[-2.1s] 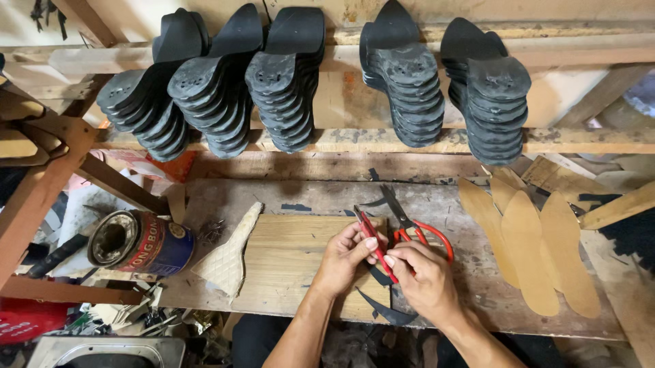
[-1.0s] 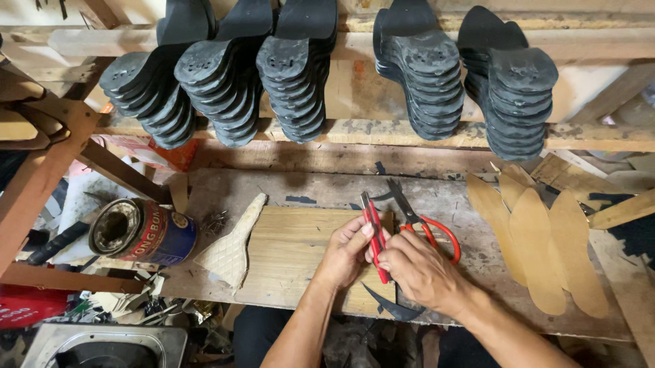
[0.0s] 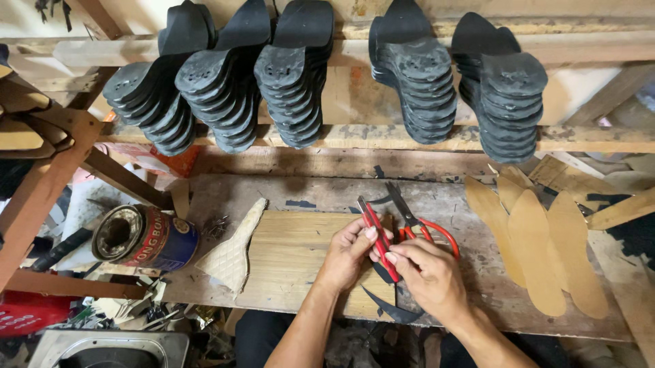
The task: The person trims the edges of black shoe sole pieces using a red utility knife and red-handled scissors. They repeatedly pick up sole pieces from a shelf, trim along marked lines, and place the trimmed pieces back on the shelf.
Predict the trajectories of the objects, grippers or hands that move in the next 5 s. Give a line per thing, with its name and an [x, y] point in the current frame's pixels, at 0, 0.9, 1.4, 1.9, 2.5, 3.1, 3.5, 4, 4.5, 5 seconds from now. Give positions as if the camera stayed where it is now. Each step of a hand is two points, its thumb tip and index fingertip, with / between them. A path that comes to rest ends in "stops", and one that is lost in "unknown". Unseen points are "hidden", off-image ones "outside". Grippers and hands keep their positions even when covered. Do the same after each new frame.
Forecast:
red utility knife: [380, 240] [379, 241] [374, 243] [379, 254] [381, 251] [380, 251] [377, 249] [377, 249] [381, 248] [387, 250]
left hand: [373, 229]/[382, 221] [376, 233]/[387, 226] [369, 233]/[384, 230] [376, 247]/[390, 246] [379, 249]/[390, 243] [380, 250]/[390, 243] [377, 247]/[386, 244] [376, 248]/[386, 240] [382, 248]/[388, 237] [389, 254]/[386, 232]
right hand: [395, 256]/[393, 248] [391, 248]/[388, 239] [383, 243]/[382, 232] [388, 242]/[388, 232] [388, 243]/[387, 233] [386, 243]/[385, 233] [385, 244]/[382, 234] [388, 248]/[385, 231] [389, 245]/[387, 236] [395, 239]/[390, 236]

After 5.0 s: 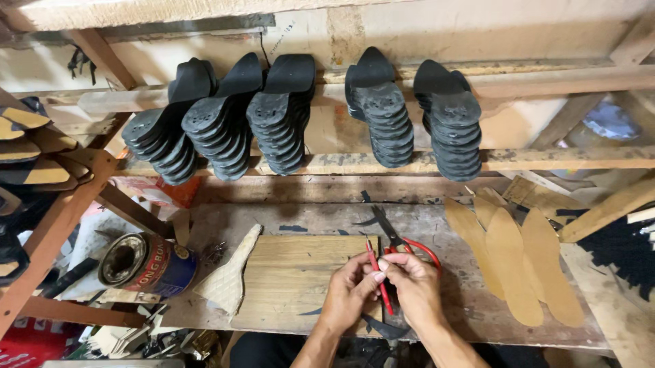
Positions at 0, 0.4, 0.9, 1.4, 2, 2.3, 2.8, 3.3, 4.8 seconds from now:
red utility knife: [378, 272] [384, 272] [382, 272] [413, 265] [408, 280] [420, 286] [392, 306] [395, 337] [390, 328]
black pointed shoe sole: [376, 85] [376, 85] [376, 85] [376, 85] [365, 84] [342, 211] [354, 325] [360, 335] [366, 338]
left hand: [379, 275]/[376, 255] [383, 266]/[390, 258] [383, 270]/[384, 256] [371, 198]/[356, 179] [374, 92]/[341, 59] [354, 267]/[303, 218] [355, 314]/[340, 301] [358, 318]/[349, 308] [362, 318]/[353, 306]
right hand: [385, 261]/[381, 258] [394, 268]/[392, 253] [391, 268]/[382, 256] [412, 282]/[412, 258] [407, 293]/[406, 275] [410, 301]/[414, 274] [386, 318]/[380, 299] [394, 342]/[391, 318] [390, 328]/[388, 302]

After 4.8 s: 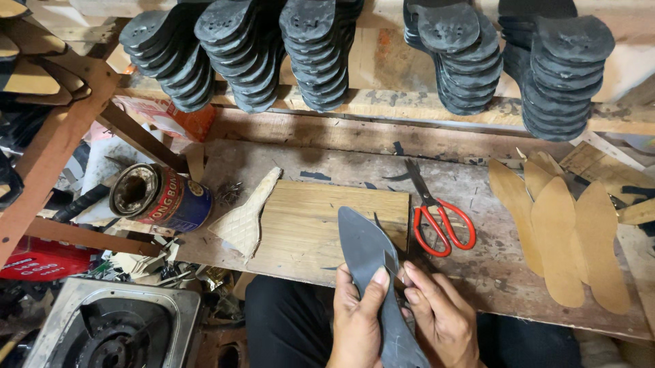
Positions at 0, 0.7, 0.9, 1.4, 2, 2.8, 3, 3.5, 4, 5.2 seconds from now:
red utility knife: [410, 288] [441, 258] [408, 296] [414, 304] [415, 312] [398, 299] [397, 297] [397, 291] [390, 283] [444, 251]
black pointed shoe sole: [383, 294] [361, 304] [366, 303] [379, 304] [380, 308] [372, 305] [369, 305] [360, 300] [355, 296] [345, 316]
left hand: [381, 274]/[372, 261] [363, 281]/[358, 270] [365, 284]/[359, 275] [378, 284]/[368, 270] [383, 292]/[371, 277] [373, 289]/[364, 276] [370, 290]/[362, 275] [361, 286]/[356, 272] [355, 281]/[351, 269] [353, 303]/[348, 290]
right hand: [410, 288]/[411, 263] [440, 262]/[437, 240] [408, 300]/[405, 278] [415, 311]/[410, 288] [417, 316]/[412, 292] [403, 301]/[402, 278] [401, 299]/[401, 276] [392, 290]/[392, 267] [383, 285]/[384, 260] [443, 243]/[438, 223]

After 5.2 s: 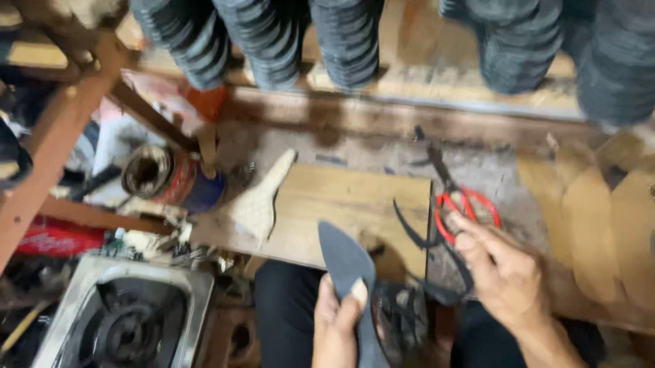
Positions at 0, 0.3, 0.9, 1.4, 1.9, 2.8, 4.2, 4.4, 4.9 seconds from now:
red utility knife: [466, 240] [418, 298] [420, 297] [407, 280] [457, 218] [513, 9] [427, 284] stops
black pointed shoe sole: [359, 303] [376, 300] [376, 300] [364, 292] [369, 259] [339, 197] [336, 192] stops
black pointed shoe sole: [507, 3] [507, 3] [507, 3] [507, 3] [507, 3] outside [392, 280] [393, 283] [396, 294]
left hand: [369, 291]/[363, 277] [377, 290]/[373, 280] [380, 297]/[374, 280] [364, 289]/[362, 273] [362, 274]/[352, 218] [336, 197]/[316, 163] [386, 251]/[380, 229] [388, 255]/[384, 233] [388, 260]/[389, 245]
right hand: [465, 232]/[460, 211] [420, 300]/[416, 276] [419, 298]/[415, 274] [403, 284]/[399, 260] [448, 218]/[451, 206] [458, 32]/outside [424, 304]/[421, 267] [426, 290]/[423, 266] [423, 296]/[424, 269]

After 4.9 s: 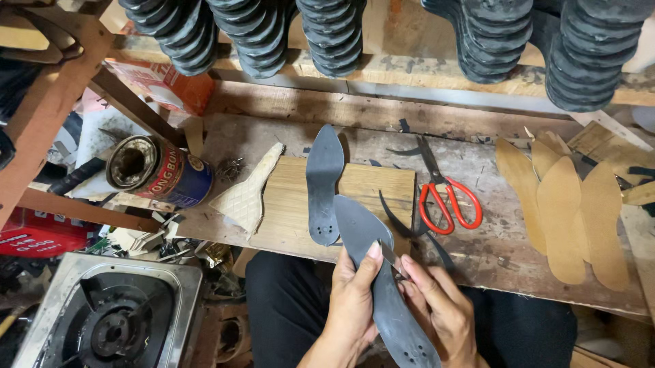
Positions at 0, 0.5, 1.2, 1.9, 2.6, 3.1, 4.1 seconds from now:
red utility knife: [408, 275] [438, 262] [415, 294] [402, 278] [392, 271] [427, 244] [454, 208]
black pointed shoe sole: [382, 281] [379, 292] [378, 292] [359, 286] [349, 281] [358, 293] [380, 307]
left hand: [374, 249]/[375, 235] [385, 269]/[380, 247] [379, 266]/[378, 250] [362, 262]/[363, 244] [348, 263]/[350, 252] [362, 275]/[361, 257] [397, 299]/[388, 254]
right hand: [408, 284]/[409, 257] [438, 269]/[436, 248] [415, 299]/[414, 273] [398, 282]/[398, 258] [390, 279]/[388, 256] [424, 249]/[420, 225] [450, 204]/[449, 182]

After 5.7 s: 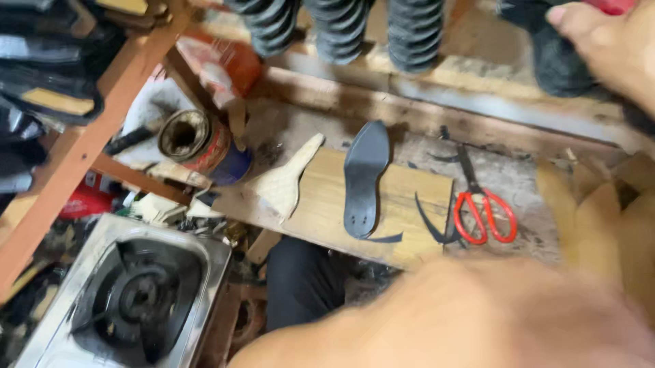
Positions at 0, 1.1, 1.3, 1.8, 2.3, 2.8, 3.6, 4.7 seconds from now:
red utility knife: [609, 6] [455, 281] [441, 274] [436, 274] [439, 269] [433, 260] [434, 271] [438, 281]
black pointed shoe sole: [548, 15] [397, 246] [402, 253] [414, 258] [416, 261] [407, 263] [393, 268] [403, 276]
left hand: [592, 360]/[586, 311] [393, 223]/[391, 211] [399, 229]/[397, 218] [409, 230]/[405, 219] [412, 237]/[405, 221] [404, 244]/[398, 226] [393, 249]/[392, 237] [403, 258]/[400, 235]
right hand: [555, 21]/[585, 9] [439, 286]/[452, 259] [436, 282]/[445, 256] [434, 279]/[441, 257] [437, 271]/[444, 251] [433, 267]/[440, 242] [435, 280]/[438, 255] [433, 286]/[439, 261]

